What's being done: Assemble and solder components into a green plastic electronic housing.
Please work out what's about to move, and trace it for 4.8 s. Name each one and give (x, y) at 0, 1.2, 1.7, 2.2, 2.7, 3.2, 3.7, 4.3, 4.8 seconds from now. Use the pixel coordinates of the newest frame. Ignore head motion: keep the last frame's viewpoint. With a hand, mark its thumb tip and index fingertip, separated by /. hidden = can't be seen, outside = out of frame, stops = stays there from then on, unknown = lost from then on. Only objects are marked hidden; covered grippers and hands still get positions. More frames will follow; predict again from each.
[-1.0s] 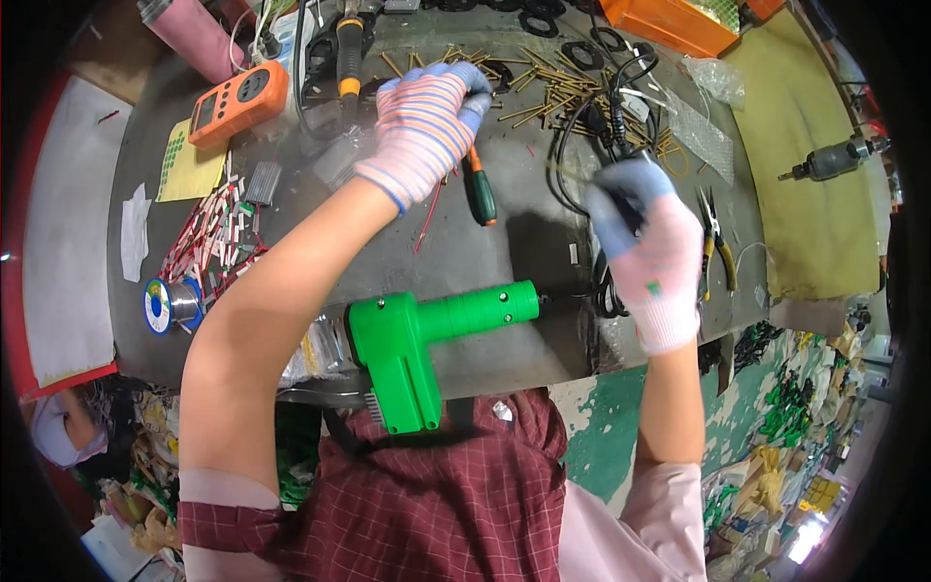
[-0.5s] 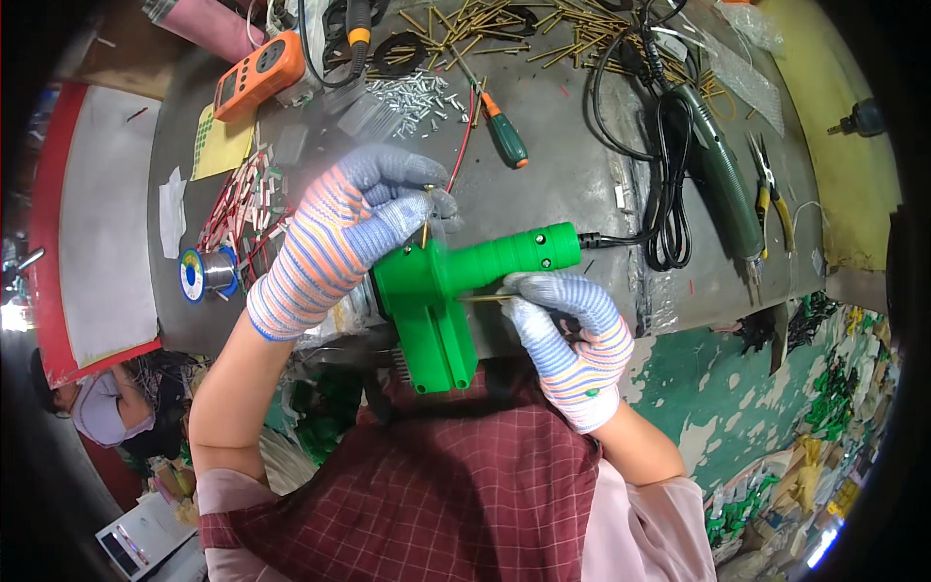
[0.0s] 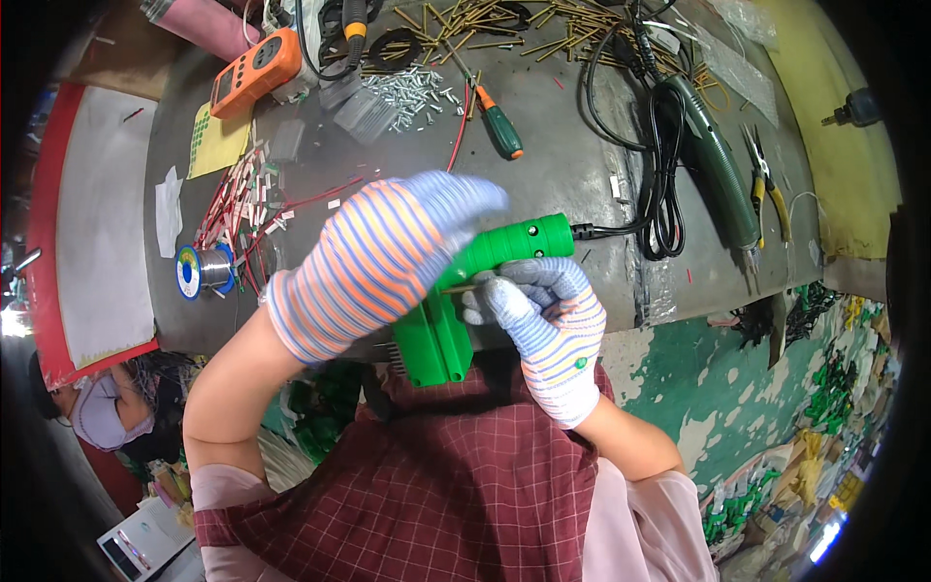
green plastic tool housing with bubble-wrapped plate and cord: (432, 308) (454, 266) (455, 264) (456, 273) (459, 276) (459, 271) (468, 267) (456, 272) (456, 270)
dark green electric screwdriver: (716, 169) (703, 134) (858, 164) (635, 162) (559, 142) (588, 286) (622, 272) (198, 251) (195, 232)
left hand: (473, 231)/(485, 212) (510, 298)/(508, 229) (516, 278)/(511, 216) (516, 287)/(512, 226) (516, 281)/(514, 230) (517, 272)/(517, 225) (518, 260)/(517, 221) (456, 387)/(442, 349) (449, 376)/(446, 356)
right hand: (493, 290)/(501, 269) (704, 172)/(714, 137) (859, 147)/(849, 115) (681, 234)/(655, 65) (587, 215)/(592, 85) (641, 308)/(621, 128) (567, 219)/(582, 121) (275, 304)/outside (301, 264)/(343, 210)

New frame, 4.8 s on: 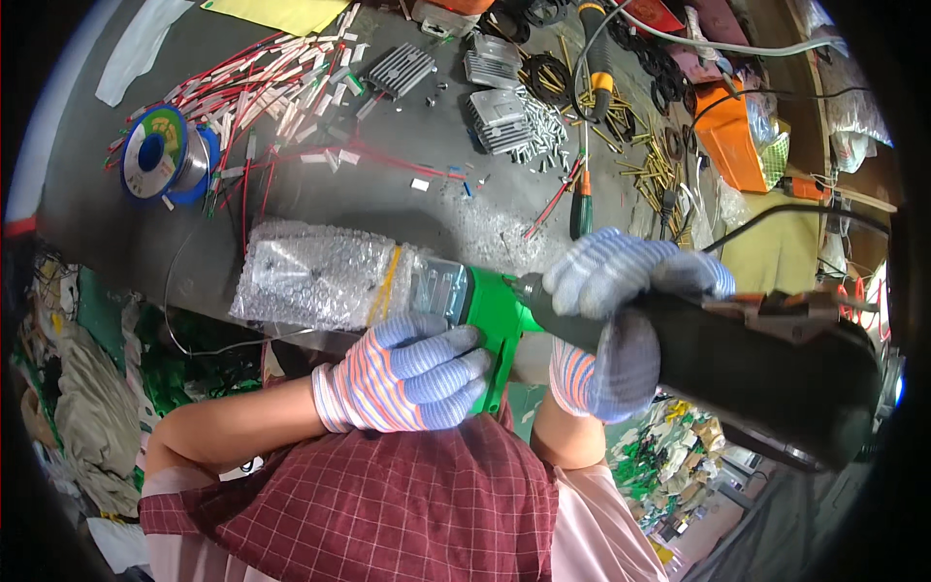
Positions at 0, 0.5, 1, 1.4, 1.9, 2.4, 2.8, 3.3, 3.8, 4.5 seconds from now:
green plastic tool housing with bubble-wrapped plate and cord: (493, 306) (514, 250) (514, 250) (520, 248) (516, 252) (530, 253) (522, 256) (518, 262) (521, 272) (480, 328)
dark green electric screwdriver: (706, 349) (724, 480) (681, 454) (672, 438) (651, 530) (614, 493) (642, 475) (605, 486) (684, 512) (630, 334)
left hand: (460, 399)/(483, 386) (482, 340)/(511, 315) (442, 274)/(504, 238) (462, 262)/(484, 186) (456, 273)/(482, 193) (465, 264)/(487, 195) (462, 273)/(478, 201) (459, 265)/(478, 211) (449, 289)/(480, 213) (431, 363)/(454, 283)
right hand: (616, 348)/(614, 299) (712, 461)/(679, 390) (634, 430)/(632, 378) (629, 395)/(679, 359) (645, 537)/(631, 486) (581, 461)/(610, 409) (617, 446)/(589, 395) (551, 538)/(710, 396) (648, 564)/(806, 400) (696, 338)/(679, 312)

